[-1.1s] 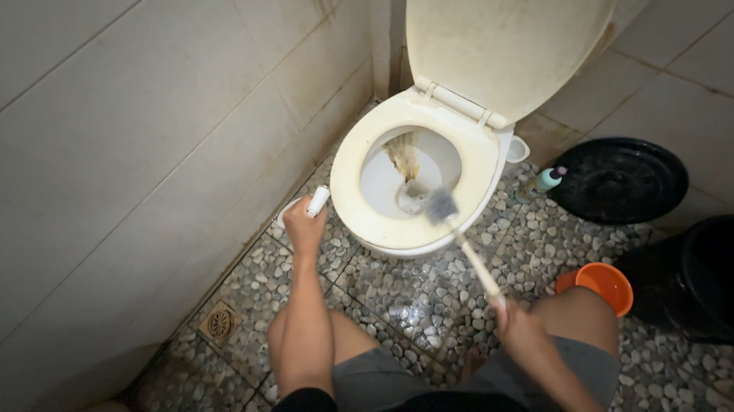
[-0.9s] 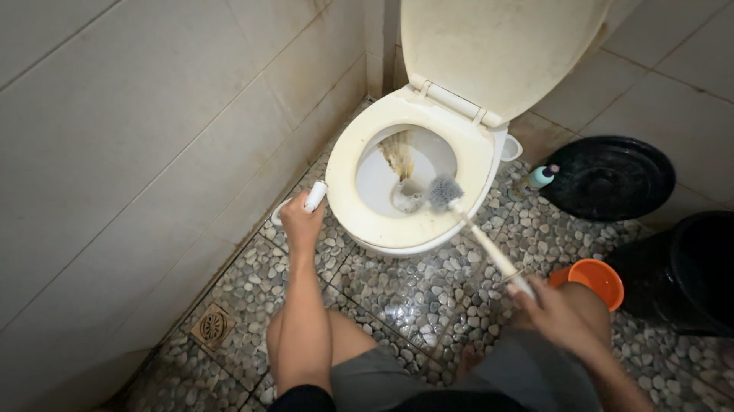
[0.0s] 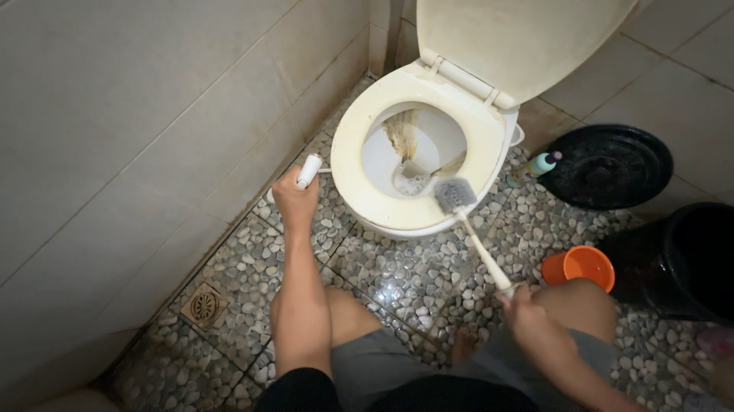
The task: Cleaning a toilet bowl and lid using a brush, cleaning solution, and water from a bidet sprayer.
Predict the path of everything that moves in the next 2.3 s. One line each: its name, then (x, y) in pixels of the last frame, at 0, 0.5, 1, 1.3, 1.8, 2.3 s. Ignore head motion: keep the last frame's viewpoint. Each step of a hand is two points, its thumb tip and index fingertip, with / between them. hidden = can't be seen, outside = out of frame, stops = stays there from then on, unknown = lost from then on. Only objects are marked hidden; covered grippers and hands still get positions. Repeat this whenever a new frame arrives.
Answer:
toilet brush with gray bristles: (485, 255) (473, 288) (470, 286) (477, 285) (481, 272) (512, 240)
white bidet sprayer: (307, 173) (307, 182) (306, 188) (319, 201) (294, 195) (285, 208)
left hand: (316, 174)/(306, 185) (314, 180)/(306, 189) (312, 188)/(306, 195) (323, 200)/(317, 201) (299, 198)/(294, 198) (289, 210)/(283, 212)
right hand: (508, 305)/(520, 310) (495, 309)/(492, 339) (487, 309)/(489, 335) (503, 298)/(501, 328) (499, 305)/(498, 321) (526, 279)/(547, 294)

